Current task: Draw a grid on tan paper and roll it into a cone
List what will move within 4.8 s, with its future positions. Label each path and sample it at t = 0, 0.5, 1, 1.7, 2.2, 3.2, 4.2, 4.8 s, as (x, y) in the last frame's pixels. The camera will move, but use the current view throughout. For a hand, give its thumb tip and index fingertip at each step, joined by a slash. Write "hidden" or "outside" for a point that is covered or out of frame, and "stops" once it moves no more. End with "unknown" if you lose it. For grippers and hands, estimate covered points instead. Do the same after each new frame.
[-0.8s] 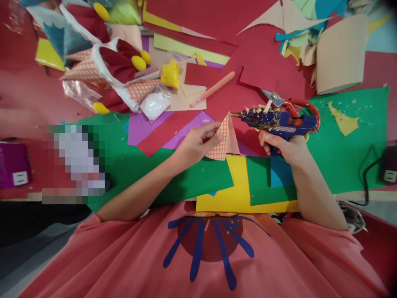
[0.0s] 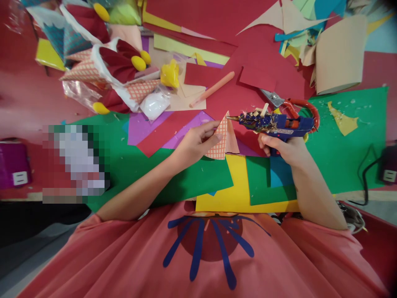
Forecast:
tan paper cone with orange grid: (224, 139) (223, 138) (222, 135) (221, 133) (220, 134) hidden (215, 128) (214, 126)
blue hot glue gun: (278, 125) (277, 127) (275, 129) (273, 130) (274, 130) (271, 132) (267, 136) (264, 138)
right hand: (257, 135)/(264, 145) (255, 137)/(262, 146) (253, 139)/(263, 147) (253, 141)/(261, 149) (253, 141)/(261, 149) (252, 144)/(261, 150) (249, 150)/(258, 151) (247, 152)/(258, 153)

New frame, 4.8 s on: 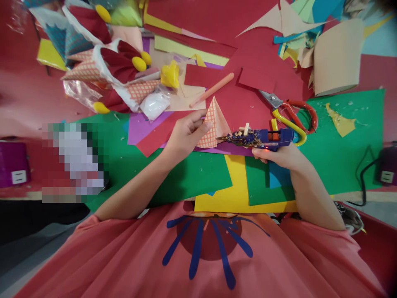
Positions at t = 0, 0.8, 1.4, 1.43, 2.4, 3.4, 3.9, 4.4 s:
blue hot glue gun: (263, 138) (261, 140) (261, 141) (261, 141) (267, 137) (317, 148) (347, 154) (347, 154)
left hand: (215, 124)/(218, 115) (215, 122)/(219, 113) (215, 121)/(218, 114) (216, 121)/(218, 114) (210, 114)/(213, 109) (219, 123)/(221, 116) stops
right hand: (246, 152)/(257, 154) (246, 152)/(252, 154) (246, 153)/(253, 155) (246, 153)/(253, 155) (254, 151)/(261, 152) (284, 160)/(271, 155) unknown

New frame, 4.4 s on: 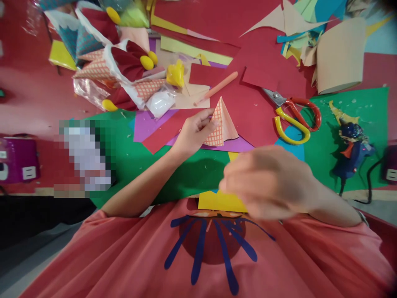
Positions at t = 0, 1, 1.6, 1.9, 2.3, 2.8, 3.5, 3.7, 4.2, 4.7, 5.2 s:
tan paper cone with orange grid: (221, 126) (228, 133) (227, 137) (227, 138) (227, 139) (227, 140) (226, 138) (226, 137) (225, 137) stops
left hand: (224, 120)/(226, 115) (232, 128)/(230, 128) (235, 132)/(236, 122) (233, 134)/(237, 120) (234, 134)/(237, 120) (235, 134)/(238, 121) (233, 132)/(233, 120) (231, 131)/(234, 121) (230, 130)/(232, 122) stops

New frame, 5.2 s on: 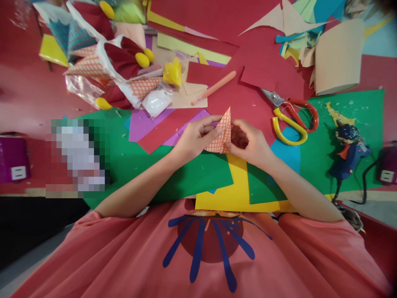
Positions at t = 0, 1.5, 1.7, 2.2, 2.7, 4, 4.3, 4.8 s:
tan paper cone with orange grid: (221, 135) (223, 142) (224, 143) (222, 143) (219, 142) stops
left hand: (227, 128)/(229, 121) (228, 137)/(232, 122) (229, 138)/(233, 123) (230, 144)/(234, 125) (229, 143)/(227, 132) (229, 140)/(228, 130) (229, 141)/(229, 131) (226, 141)/(228, 132)
right hand: (222, 144)/(223, 128) (224, 136)/(232, 141) (224, 138)/(234, 141) (232, 132)/(235, 131) (233, 134)/(236, 130) (235, 134)/(238, 129) (236, 130)/(240, 133) (238, 126)/(241, 134)

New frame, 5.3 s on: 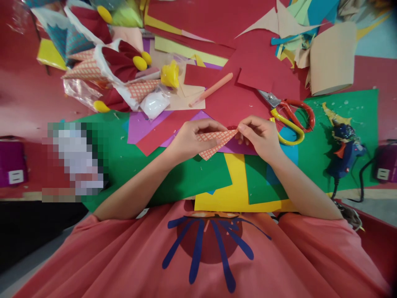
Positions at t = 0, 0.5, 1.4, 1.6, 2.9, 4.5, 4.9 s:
tan paper cone with orange grid: (215, 142) (215, 142) (215, 124) (213, 123) (212, 124) (211, 123) (210, 118)
left hand: (225, 142)/(226, 133) (224, 142)/(226, 133) (224, 131)/(222, 124) (221, 129)/(221, 125) (223, 131)/(220, 123) (216, 126)/(216, 122) (212, 122)/(211, 121)
right hand: (237, 125)/(239, 134) (238, 124)/(237, 140) (234, 129)/(236, 128) (232, 137)/(233, 119) (240, 128)/(231, 122) (237, 132)/(231, 129) (255, 120)/(247, 131)

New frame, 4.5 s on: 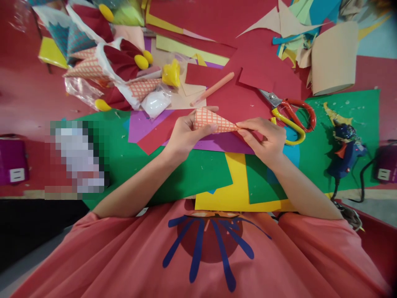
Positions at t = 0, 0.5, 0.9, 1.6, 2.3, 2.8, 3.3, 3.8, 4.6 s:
tan paper cone with orange grid: (212, 122) (211, 117) (212, 119) (215, 119) (221, 126) (220, 120) (222, 115) (220, 121) (224, 122)
left hand: (217, 125)/(217, 121) (213, 121)/(212, 121) (217, 122)/(213, 121) (217, 123)/(216, 118) (226, 132)/(225, 129) (215, 119)/(208, 124) (210, 114)/(205, 119) (222, 127)/(214, 131) (219, 128)/(212, 129)
right hand: (239, 131)/(232, 128) (257, 120)/(249, 130) unknown

